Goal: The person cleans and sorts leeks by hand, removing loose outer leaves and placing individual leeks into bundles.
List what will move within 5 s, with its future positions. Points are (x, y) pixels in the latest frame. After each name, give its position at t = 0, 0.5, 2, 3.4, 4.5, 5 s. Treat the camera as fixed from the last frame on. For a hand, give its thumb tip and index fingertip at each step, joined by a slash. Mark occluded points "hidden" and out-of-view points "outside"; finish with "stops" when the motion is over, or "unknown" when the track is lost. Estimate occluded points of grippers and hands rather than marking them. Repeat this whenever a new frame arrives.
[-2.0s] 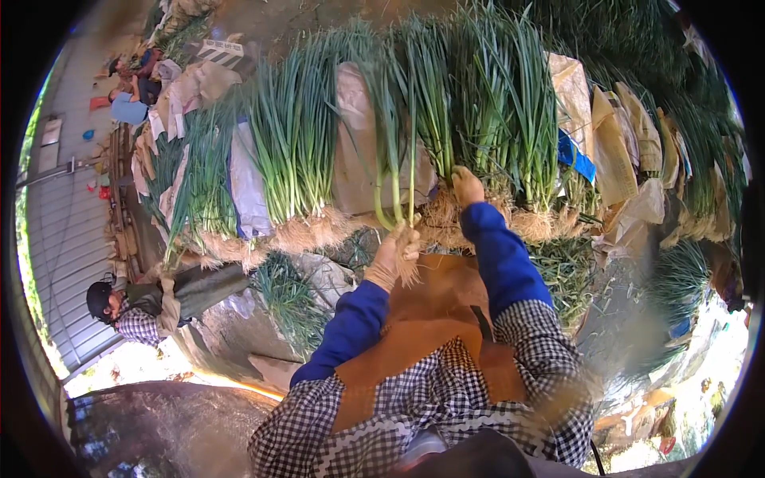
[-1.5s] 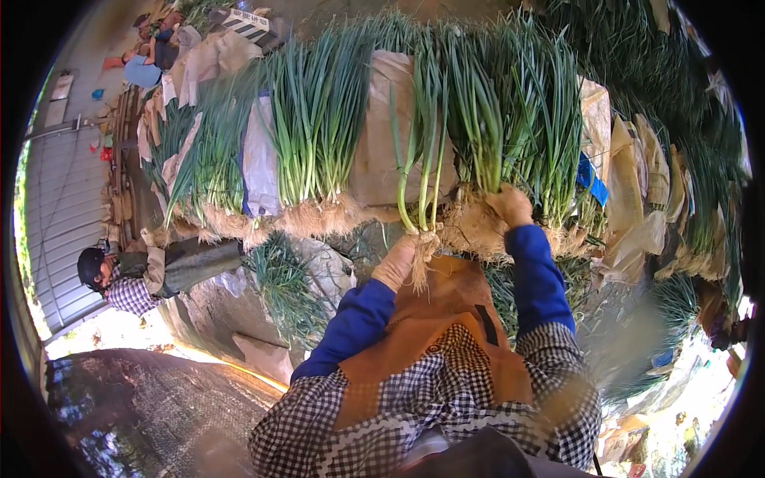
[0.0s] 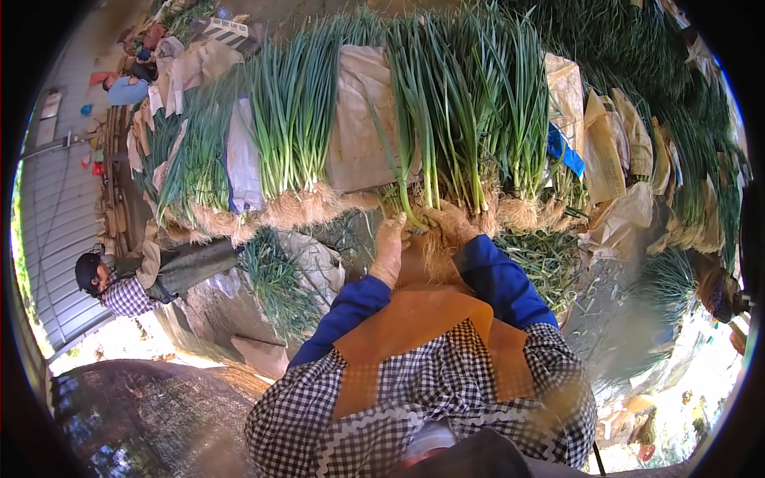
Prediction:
large bunch of leeks: (406, 149) (420, 151) (411, 150) (413, 153) (415, 164) (423, 161)
left hand: (411, 218)/(412, 220) (433, 225)/(438, 220) (412, 223)/(417, 218) (431, 220)/(434, 216) (423, 222)/(433, 222) (429, 227)/(438, 229)
right hand: (424, 207)/(425, 214) (438, 198)/(425, 203) (470, 196)/(463, 200) (514, 270)/(516, 272) (496, 265)/(496, 282) (441, 241)/(446, 243)

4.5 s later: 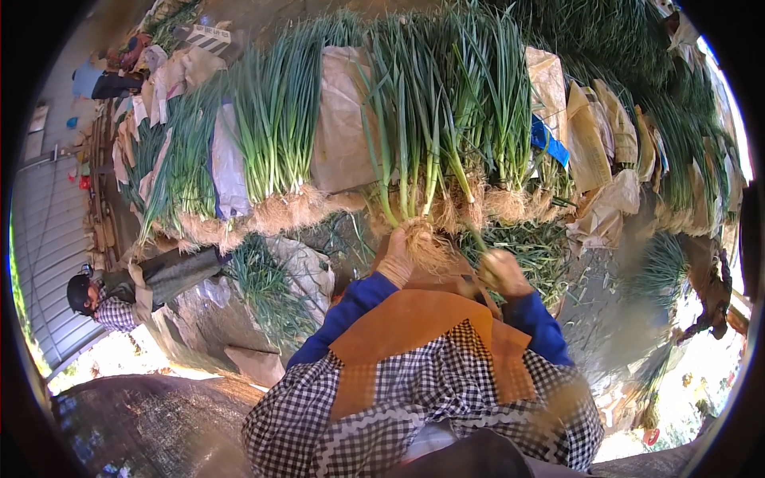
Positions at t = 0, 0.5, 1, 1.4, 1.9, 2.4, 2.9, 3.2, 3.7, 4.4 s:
large bunch of leeks: (402, 161) (410, 158) (402, 156) (402, 158) (409, 157) (403, 156) (393, 161) (396, 161) (416, 156) (403, 162)
left hand: (412, 219)/(422, 218) (418, 223)/(427, 225) (407, 233)/(413, 235) (410, 232)/(417, 236) (420, 227)/(430, 228) (413, 227)/(420, 227) (435, 231)/(442, 228) (433, 227)/(440, 225) (434, 230)/(441, 233) (424, 224)/(430, 224)
right hand: (487, 257)/(488, 274) (430, 236)/(436, 239) (447, 149)/(444, 163) (483, 235)/(473, 230) (436, 206)/(441, 211) (459, 199)/(466, 195) (451, 207)/(443, 207) (439, 209)/(446, 210) (488, 240)/(493, 235) (477, 233)/(470, 249)

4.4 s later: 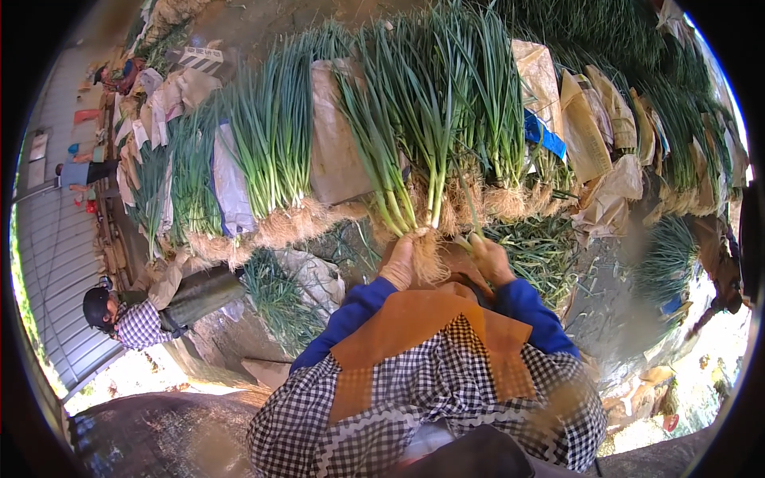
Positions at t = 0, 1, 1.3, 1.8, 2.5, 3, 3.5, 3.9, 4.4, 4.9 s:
large bunch of leeks: (397, 170) (377, 170) (383, 172) (403, 171) (354, 162) (351, 170) (353, 162) (357, 171) (393, 172) (393, 174)
left hand: (423, 230)/(429, 229) (385, 239)/(398, 224) (415, 240)/(422, 229) (436, 232)/(440, 226) (389, 229)/(400, 220) (369, 244)/(382, 232) (369, 231)/(384, 216) (374, 237)/(380, 232) (433, 240)/(440, 237) (425, 241)/(428, 232)
right hand: (476, 235)/(470, 251) (437, 187)/(444, 178) (428, 205)/(434, 208) (482, 230)/(477, 235) (463, 201)/(464, 201) (445, 165)/(444, 148) (527, 298)/(527, 298) (439, 186)/(453, 184) (448, 203)/(457, 200) (498, 254)/(511, 256)

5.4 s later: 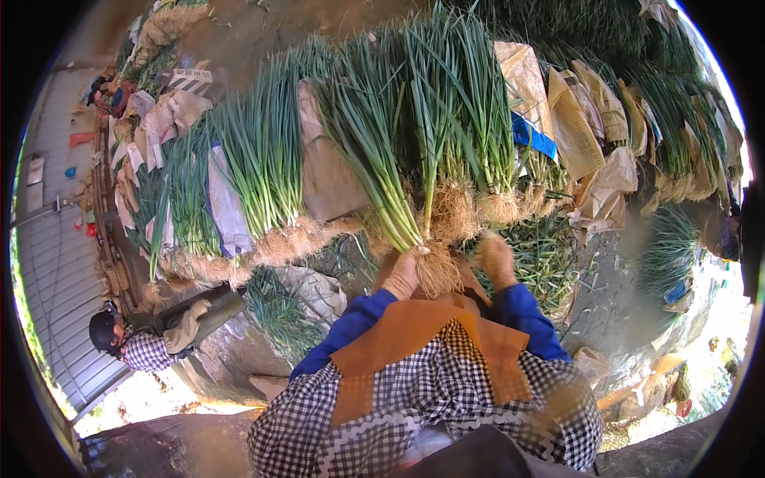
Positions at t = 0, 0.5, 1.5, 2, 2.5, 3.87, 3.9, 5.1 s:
large bunch of leeks: (387, 189) (384, 187) (392, 188) (388, 184) (393, 180) (326, 177) (320, 176) (236, 156)
left hand: (426, 250)/(427, 245) (422, 257)/(424, 250) (423, 261)/(426, 254) (429, 253)/(427, 248) (413, 244)/(418, 240) (295, 245)/(310, 220) (288, 242)/(302, 215) (152, 228)/(153, 182)
right hand: (489, 231)/(482, 242) (422, 183)/(433, 186) (418, 208)/(429, 205) (435, 207)/(441, 204) (526, 290)/(532, 282) (351, 176)/(353, 149) (338, 176)/(336, 155) (285, 231)/(272, 213)

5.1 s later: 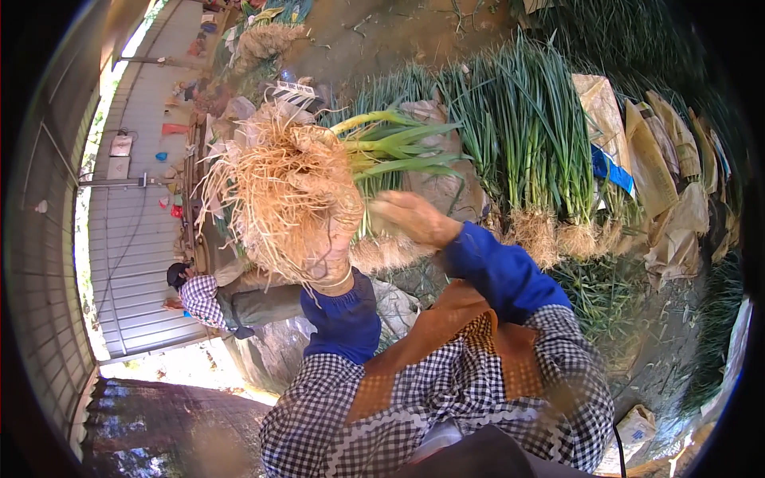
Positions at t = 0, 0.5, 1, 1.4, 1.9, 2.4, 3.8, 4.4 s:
large bunch of leeks: (353, 149) (364, 161) (369, 173) (411, 163) (250, 132) (347, 195) (380, 185) (380, 185)
small bunch of leeks: hidden hidden hidden hidden hidden hidden (531, 193) (508, 187)
left hand: (273, 189)/(281, 155) (280, 191)/(290, 158) (284, 215)/(297, 179) (334, 197)/(354, 166) (245, 154)/(256, 134) (373, 232)/(379, 231) (529, 267)/(536, 267) (510, 245)/(517, 249)
right hand: (381, 226)/(372, 210) (408, 197)/(405, 186) (446, 171)/(443, 175) (398, 190)/(387, 199) (568, 228)/(565, 235) (563, 284)/(560, 294) (527, 241)/(528, 238) (585, 277)/(581, 282)

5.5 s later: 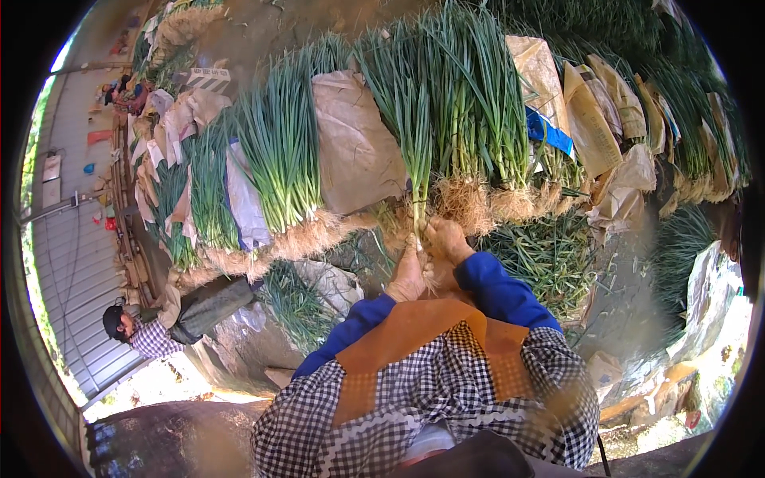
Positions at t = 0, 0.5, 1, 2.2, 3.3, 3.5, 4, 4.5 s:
small bunch of leeks: (417, 170) (421, 171) (415, 169) (405, 160) (428, 139) (418, 154) stops
left hand: (409, 236)/(428, 246) (408, 229)/(422, 239) (403, 228)/(410, 239) (401, 224)/(411, 232) (435, 226)/(441, 215) (416, 203)/(425, 203) (425, 223)/(428, 220) (426, 221)/(428, 217)
right hand: (426, 225)/(428, 226) (436, 232)/(435, 220) (539, 280)/(539, 275) (462, 178)/(470, 180) (431, 160)/(431, 164) (461, 219)/(458, 224) (446, 166)/(448, 168) (511, 255)/(520, 253)

